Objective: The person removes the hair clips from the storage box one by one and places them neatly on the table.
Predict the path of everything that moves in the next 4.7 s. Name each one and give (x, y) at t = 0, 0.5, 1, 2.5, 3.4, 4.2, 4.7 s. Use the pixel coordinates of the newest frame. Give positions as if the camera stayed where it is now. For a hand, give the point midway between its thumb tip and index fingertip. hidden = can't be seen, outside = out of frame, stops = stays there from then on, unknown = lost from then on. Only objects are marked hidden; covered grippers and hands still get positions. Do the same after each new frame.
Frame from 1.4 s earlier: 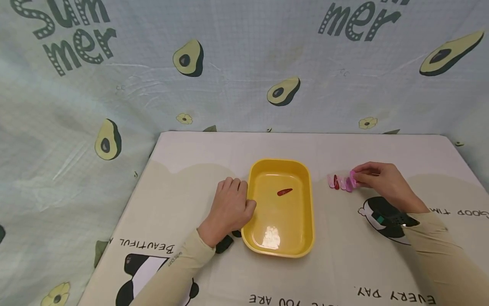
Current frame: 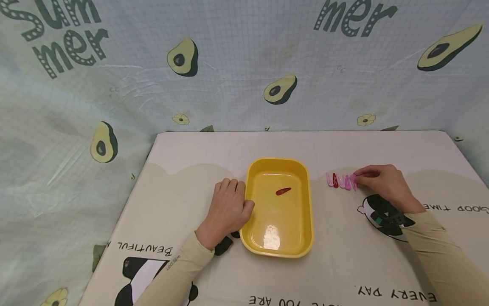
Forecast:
right hand: (350, 176) (353, 171) (335, 164) (278, 189) (272, 196) (272, 192) (273, 187)

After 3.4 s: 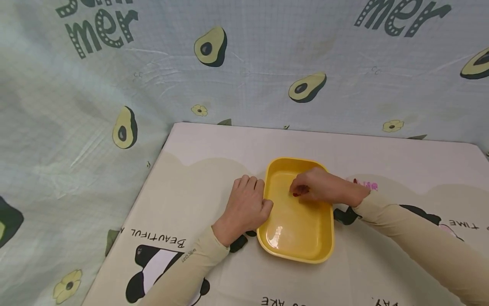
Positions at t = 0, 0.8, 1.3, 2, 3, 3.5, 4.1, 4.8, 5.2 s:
red hair clip: (299, 194) (299, 193) (300, 193) (298, 194) (294, 194) (292, 192) (293, 190) (297, 188) (305, 185)
right hand: (292, 197) (292, 193) (294, 188) (291, 193) (293, 195) (290, 193) (291, 191) (295, 189) (304, 186)

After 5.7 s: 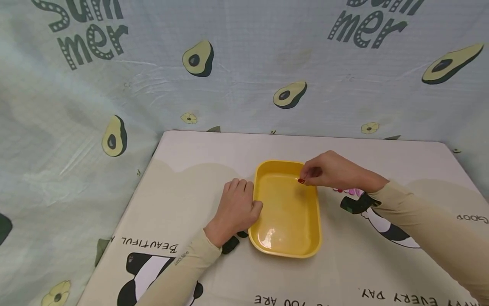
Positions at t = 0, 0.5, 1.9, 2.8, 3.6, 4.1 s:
red hair clip: (302, 180) (311, 180) (347, 182) (364, 183) (363, 185) (363, 188)
right hand: (300, 183) (310, 184) (345, 183) (361, 184) stops

